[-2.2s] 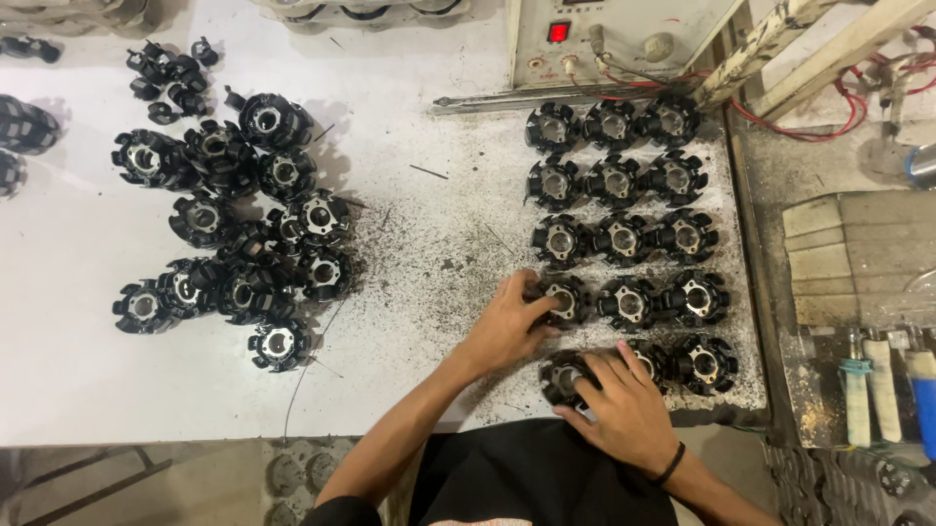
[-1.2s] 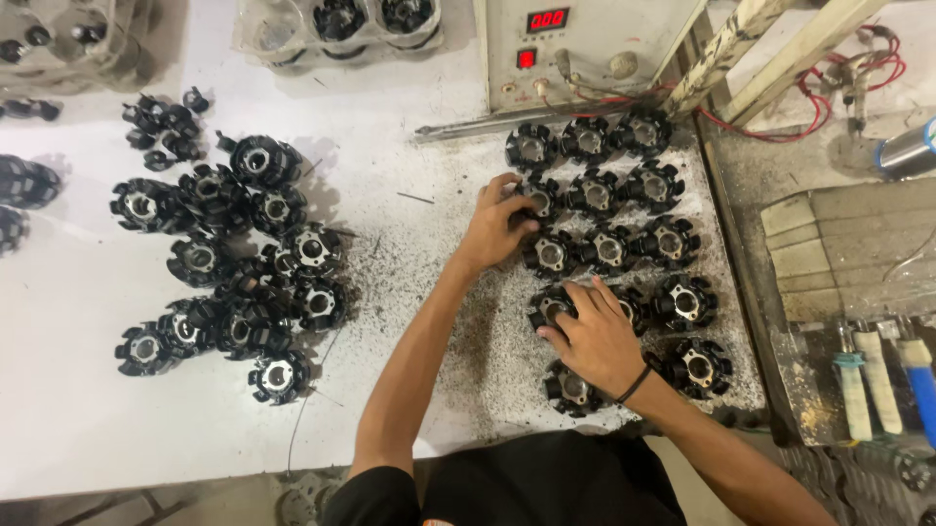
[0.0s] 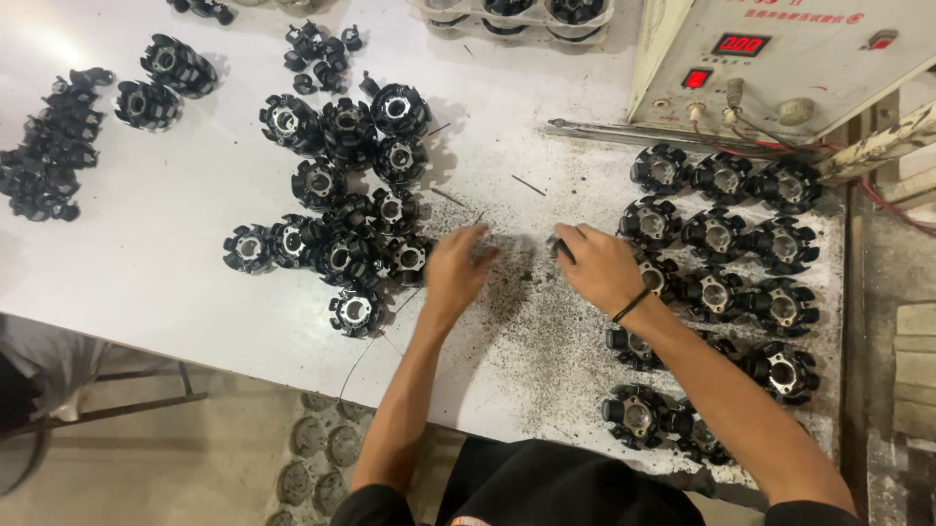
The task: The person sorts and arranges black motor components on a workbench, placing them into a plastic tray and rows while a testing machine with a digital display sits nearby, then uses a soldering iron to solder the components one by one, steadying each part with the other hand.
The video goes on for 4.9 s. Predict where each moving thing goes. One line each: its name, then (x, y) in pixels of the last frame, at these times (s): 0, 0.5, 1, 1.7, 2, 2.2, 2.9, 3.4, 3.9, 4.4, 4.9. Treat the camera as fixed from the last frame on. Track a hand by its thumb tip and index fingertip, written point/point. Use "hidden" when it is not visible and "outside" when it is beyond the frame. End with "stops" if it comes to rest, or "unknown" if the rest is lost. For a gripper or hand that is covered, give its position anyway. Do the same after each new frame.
black stator core: (567, 245) (562, 226) (572, 219) (602, 162) stops
black stator core: (408, 259) (478, 268) (559, 289) (591, 215) stops
black stator core: (396, 108) (396, 108) (396, 108) (396, 108) (398, 107) (436, 116) (552, 268) (574, 269) (584, 270) stops
black stator core: (399, 158) (399, 158) (399, 158) (399, 158) (399, 158) (399, 158) (399, 158) (509, 207) (567, 344) (576, 327) (577, 330)
black stator core: hidden hidden hidden hidden hidden hidden hidden hidden (495, 239) (558, 398) (566, 397)
left hand: (493, 249)/(485, 229) (471, 268)/(475, 269) (565, 252)/(570, 223) (581, 176)/(590, 140) (441, 103)/(400, 93) (455, 135)/(434, 123) (539, 289)/(551, 271) (522, 237)/(505, 215) (537, 309)/(524, 280) (542, 427)/(545, 396) (565, 359)/(569, 332)
right hand: (556, 254)/(556, 230) (559, 261)/(577, 240) (563, 323)/(577, 299) (572, 251)/(598, 224) (587, 252)/(607, 223) (580, 244)/(597, 221) (593, 251)/(598, 221) (564, 296)/(583, 277) (565, 336)/(580, 311) (590, 358)/(585, 334) (552, 431)/(575, 397)

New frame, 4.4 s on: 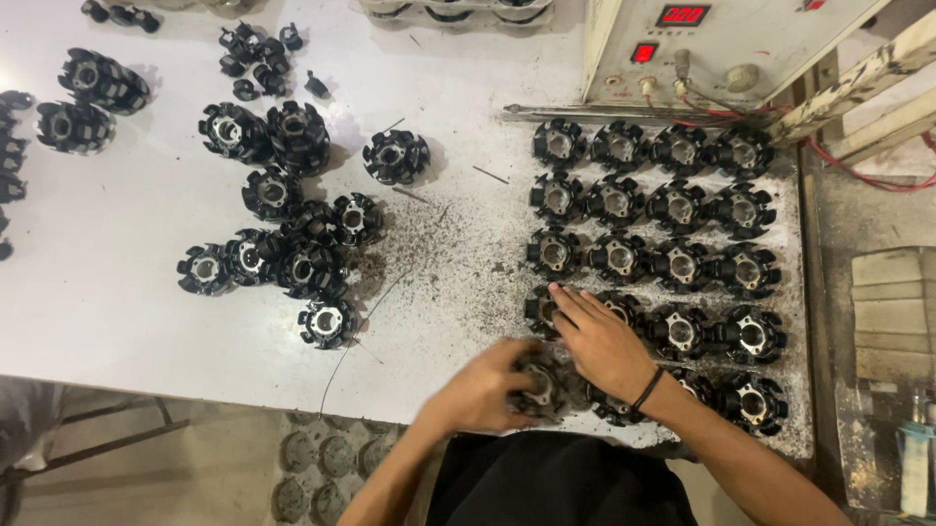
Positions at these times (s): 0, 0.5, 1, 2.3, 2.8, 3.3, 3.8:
black stator core: (395, 156) (395, 156) (395, 156) (489, 160) (502, 144) stops
black stator core: hidden hidden hidden (409, 152) (500, 203) stops
black stator core: (354, 218) (354, 218) (354, 218) (354, 218) (354, 218) (354, 218) (381, 222)
left hand: (527, 415)/(528, 383) (544, 344)/(545, 317) (559, 252)/(555, 224) (441, 167)/(418, 159) (498, 178)/(500, 150) (483, 163)/(473, 129) (412, 230)/(391, 218)
right hand: (568, 340)/(560, 317) (538, 417)/(557, 381) (600, 268)/(622, 242) (494, 196)/(501, 173) (502, 217)/(514, 198) (496, 241)/(512, 207) (496, 232)/(507, 205)

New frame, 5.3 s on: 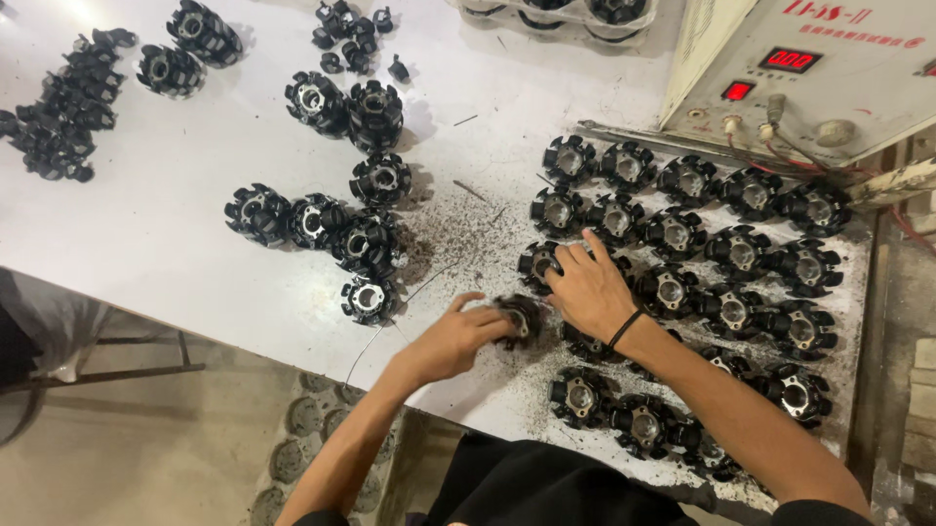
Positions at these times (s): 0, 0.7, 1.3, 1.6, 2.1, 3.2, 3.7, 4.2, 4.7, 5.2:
black stator core: (367, 298) (367, 298) (366, 294) (425, 326) (508, 390) (516, 382) stops
black stator core: (361, 243) (361, 243) (361, 243) (361, 243) (361, 243) (361, 243) (361, 243) (351, 246) (389, 257) (482, 248)
left hand: (480, 328)/(513, 322) (528, 290)/(533, 265) (401, 300)/(370, 298) (436, 357)/(432, 342) (496, 425)/(506, 391) (554, 257)/(550, 224) (614, 201)/(596, 144) (393, 251)/(355, 247) (367, 250)/(360, 247) (450, 267)/(455, 246)
right hand: (550, 301)/(556, 278) (525, 367)/(543, 335) (532, 352)/(539, 319) (531, 353)/(540, 324) (539, 358)/(541, 331) (576, 236)/(568, 219) (634, 208)/(649, 165) (610, 192)/(629, 144) (469, 240)/(466, 207) (492, 256)/(478, 236)

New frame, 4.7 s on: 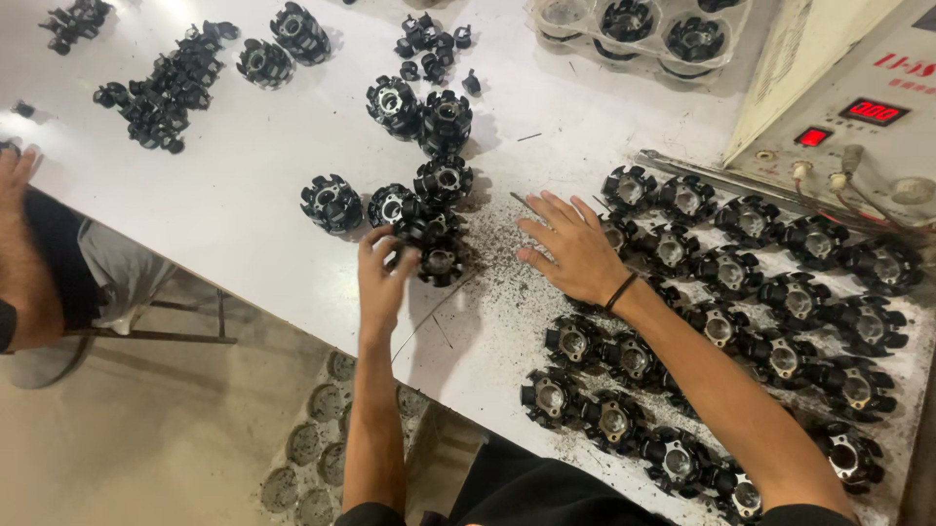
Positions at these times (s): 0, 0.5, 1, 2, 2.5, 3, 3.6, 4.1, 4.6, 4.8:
black stator core: (440, 260) (529, 263) (565, 177) (579, 171) stops
black stator core: hidden (444, 260) (527, 254) (559, 222) stops
black stator core: hidden (436, 234) (436, 234) (438, 237) (518, 273) (526, 264) (536, 262) stops
black stator core: hidden hidden hidden hidden (429, 254) (459, 270) (520, 315) stops
black stator core: (392, 209) (392, 209) (392, 209) (392, 209) (392, 209) (392, 209) (398, 221) (492, 365) (493, 378) (498, 380)
left hand: (422, 251)/(414, 247) (497, 278)/(504, 258) (524, 279)/(539, 229) (472, 247)/(445, 240) (484, 274)/(494, 255) (478, 291)/(464, 245) (445, 250)/(409, 216) (465, 389)/(493, 368) (498, 419)/(493, 386) (512, 416)/(498, 383)
right hand: (522, 254)/(521, 221) (539, 272)/(527, 251) (564, 209)/(570, 195) (559, 254)/(571, 234) (544, 273)/(555, 251) (531, 298)/(539, 276) (520, 349)/(528, 327) (529, 352)/(535, 323) (528, 352)/(531, 327) (527, 319)/(537, 302)

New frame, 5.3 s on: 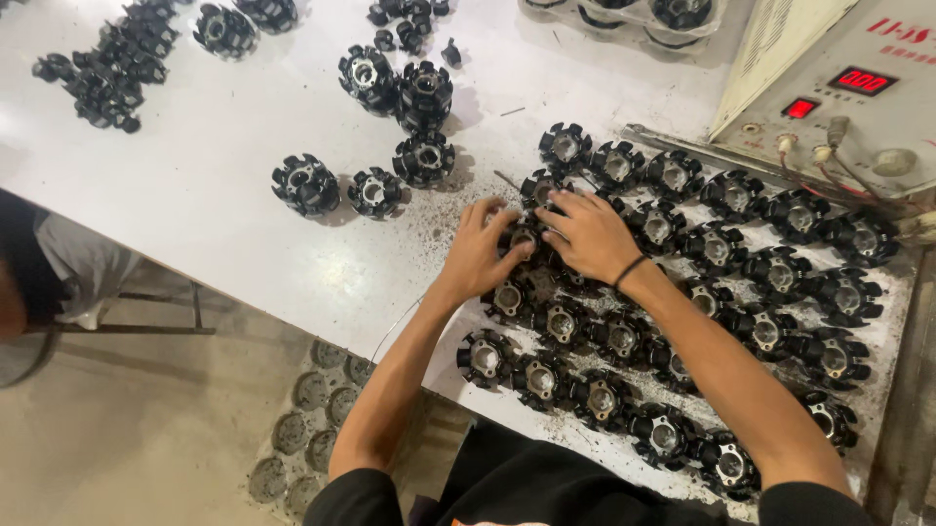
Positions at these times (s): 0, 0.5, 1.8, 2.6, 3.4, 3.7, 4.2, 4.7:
left hand: (532, 254)/(519, 224) (435, 168)/(408, 154) (404, 269)/(359, 244) (391, 353)/(362, 332) (655, 488)/(653, 491) outside outside outside
right hand: (547, 231)/(546, 207) (610, 240)/(618, 197) (511, 282)/(508, 235) (572, 370)/(566, 313) (715, 499)/(710, 482) outside outside outside

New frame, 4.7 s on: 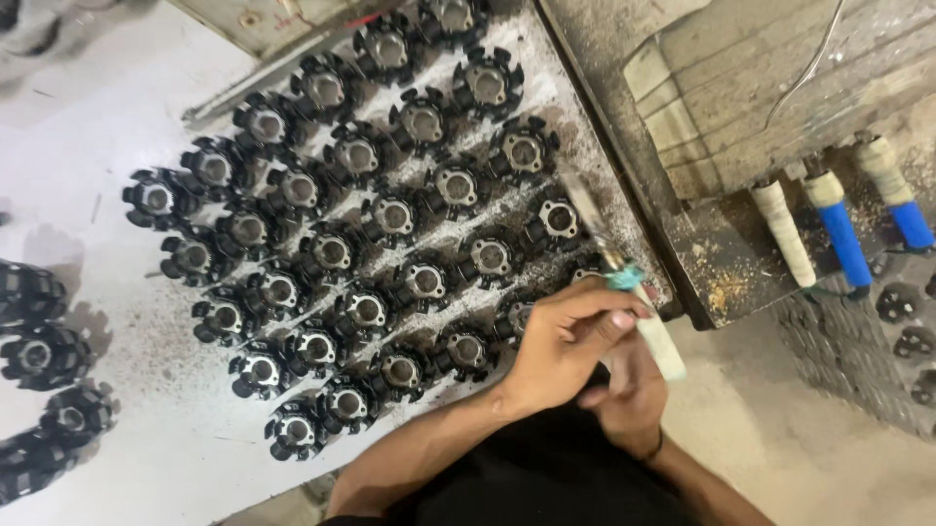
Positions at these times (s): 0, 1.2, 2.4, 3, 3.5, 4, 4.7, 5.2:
white soldering iron with teal collar: (643, 311) (718, 387) (689, 289) (691, 239) (661, 203) (667, 163) (633, 113) (590, 67)
thin solder wire: (643, 310) (596, 324) (562, 250) (551, 221) (541, 196) (520, 176) (510, 126) (498, 105)
left hand: (629, 323)/(645, 314) (578, 339)/(587, 320) (542, 280)/(555, 255) (490, 181)/(505, 163) (513, 202)/(523, 189) (501, 195)/(510, 168) (478, 123)/(490, 110) (489, 106)/(488, 89)
right hand: (599, 379)/(631, 324) (688, 377)/(693, 347) (660, 285)/(667, 261) (679, 230)/(682, 216) (646, 193)/(644, 183) (639, 160)/(641, 148) (613, 104)/(616, 92) (572, 72)/(572, 56)

